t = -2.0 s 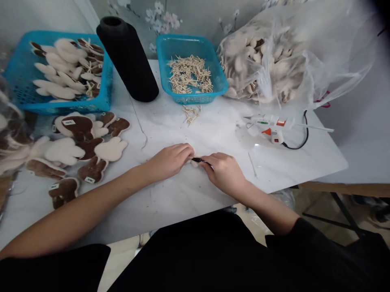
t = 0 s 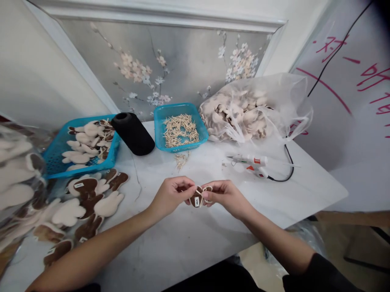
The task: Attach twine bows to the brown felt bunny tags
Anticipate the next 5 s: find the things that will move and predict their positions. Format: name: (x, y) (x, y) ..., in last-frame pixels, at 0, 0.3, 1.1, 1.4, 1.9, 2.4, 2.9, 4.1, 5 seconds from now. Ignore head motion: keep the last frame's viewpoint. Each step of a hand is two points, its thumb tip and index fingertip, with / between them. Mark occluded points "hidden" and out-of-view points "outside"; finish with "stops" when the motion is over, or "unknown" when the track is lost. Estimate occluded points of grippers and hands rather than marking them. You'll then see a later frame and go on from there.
blue thread snips: (215, 196) (215, 199) (215, 199) (215, 199) (215, 199) (215, 199) (215, 199) (218, 195) (187, 226)
felt bunny tag with twine bow: (198, 197) (258, 141) hidden hidden hidden hidden hidden hidden hidden
brown felt bunny tag: hidden hidden hidden (127, 211) (137, 198) (152, 209) (171, 223) (179, 222) (175, 226)
left hand: (198, 188)/(197, 191) (191, 181)/(189, 177) (123, 203)/(121, 194) (116, 210)/(121, 197) (133, 213)/(126, 217) (147, 214)/(148, 210) (168, 241)/(174, 227) (180, 226)/(183, 229) (177, 240)/(177, 221)
right hand: (203, 195)/(197, 194) (263, 144)/(260, 139) (219, 186)/(220, 187) (185, 213)/(192, 217) (150, 222)/(148, 200) (153, 231)/(149, 204) (180, 237)/(173, 234) (217, 198)/(221, 192) (191, 229)/(187, 222)

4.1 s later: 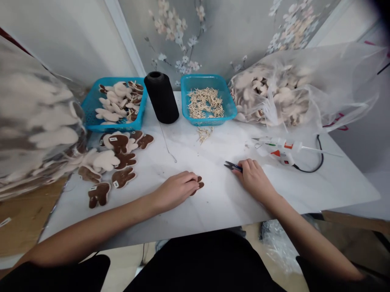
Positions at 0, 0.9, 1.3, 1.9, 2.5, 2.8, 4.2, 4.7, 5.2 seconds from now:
blue thread snips: (236, 168) (207, 186) (206, 186) (205, 187) (229, 165) (239, 164) (231, 160) stops
brown felt bunny tag: (196, 184) (192, 188) (191, 187) (192, 189) (196, 184) (204, 179) (204, 174) stops
left hand: (198, 187)/(200, 190) (194, 198)/(196, 183) (193, 196)/(194, 178) (192, 197)/(194, 184) (197, 194)/(206, 183) (203, 189)/(208, 185) unknown
right hand: (234, 171)/(238, 167) (208, 191)/(204, 186) (209, 191)/(204, 185) (210, 191)/(204, 185) (229, 169)/(225, 163) (240, 168)/(236, 162) (234, 162)/(229, 156) (233, 163)/(229, 156) (234, 166)/(230, 157)

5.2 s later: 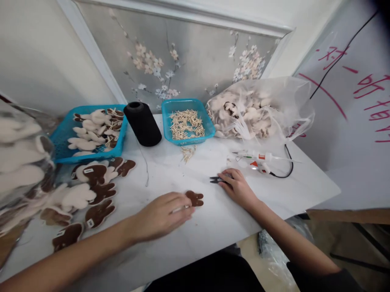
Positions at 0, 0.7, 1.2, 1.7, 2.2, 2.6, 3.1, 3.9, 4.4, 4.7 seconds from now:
brown felt bunny tag: (193, 199) (190, 197) (188, 197) (176, 196) (171, 183) (175, 178) (175, 192) (150, 228) (145, 202) (146, 203)
black thread strand: (147, 168) (147, 168) (147, 168) (147, 168) (151, 150) (154, 139) (153, 195) (153, 178) (146, 177) (152, 171)
right hand: (221, 184)/(217, 176) (197, 205)/(193, 203) (196, 199)/(193, 203) (186, 197)/(183, 203) (181, 184)/(179, 188) (184, 180)/(182, 185) (186, 194)/(185, 197) (166, 224)/(163, 229) (158, 203)/(155, 208) (158, 203)/(156, 207)

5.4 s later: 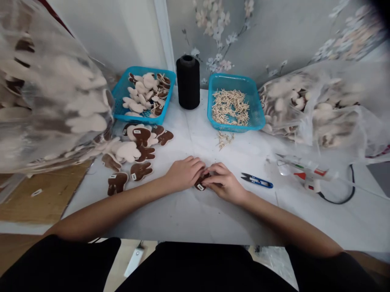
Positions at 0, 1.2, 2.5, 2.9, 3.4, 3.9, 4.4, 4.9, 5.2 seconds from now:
brown felt bunny tag: (202, 181) (209, 176) (201, 156) (203, 180) (199, 176) (198, 173) (202, 163) (232, 151) (234, 154)
left hand: (202, 171)/(203, 169) (208, 182)/(192, 178) (206, 177)/(203, 172) (201, 172)/(198, 178) (201, 178)/(192, 177) (198, 179)/(187, 173) (205, 167)/(205, 160) (236, 154)/(228, 154) (237, 158)/(229, 158)
right hand: (205, 184)/(202, 186) (210, 169)/(212, 173) (205, 151)/(210, 160) (205, 175)/(212, 178) (202, 176)/(202, 177) (199, 171)/(200, 175) (206, 162)/(206, 164) (243, 161)/(241, 165) (248, 161)/(242, 162)

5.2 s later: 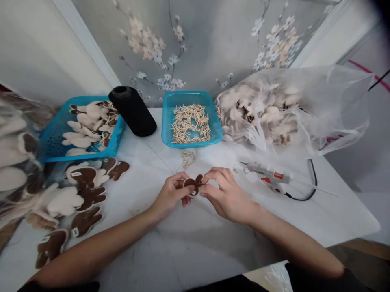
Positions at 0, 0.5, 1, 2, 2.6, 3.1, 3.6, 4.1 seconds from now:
brown felt bunny tag: (193, 186) (197, 204) (194, 202) (197, 206) (186, 229) (179, 230) (176, 236) (199, 235)
left hand: (197, 189)/(191, 189) (190, 209)/(197, 209) (189, 209)/(189, 208) (198, 210)/(197, 210) (179, 233)/(179, 238) (170, 238)/(176, 231) (171, 252)/(174, 261) (188, 252)/(197, 263)
right hand: (207, 192)/(201, 194) (200, 183)/(197, 184) (209, 210)/(205, 211) (211, 218)/(206, 222) (194, 218)/(194, 222) (185, 227)/(184, 229) (185, 232)/(184, 235) (201, 246)/(198, 225)

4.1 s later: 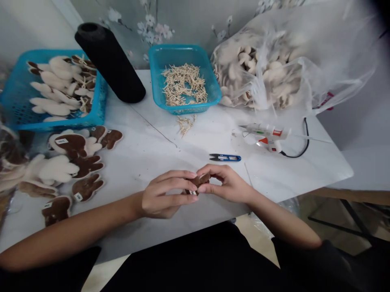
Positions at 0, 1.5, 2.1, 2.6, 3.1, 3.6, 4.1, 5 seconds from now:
brown felt bunny tag: (197, 183) (201, 133) (197, 145) (197, 146) (197, 154) (193, 158) (198, 152) (195, 129)
left hand: (188, 198)/(197, 203) (202, 138)/(197, 137) (198, 151)/(193, 151) (197, 151)/(194, 150) (197, 150)/(197, 155) (198, 152)/(197, 154) (193, 159)/(191, 144) (143, 155)/(146, 152)
right hand: (200, 192)/(196, 177) (272, 153)/(290, 159) (200, 154)/(200, 153) (200, 152)/(201, 157) (199, 156)/(199, 158) (197, 160)/(194, 159) (197, 153)/(197, 153) (154, 174)/(149, 160)

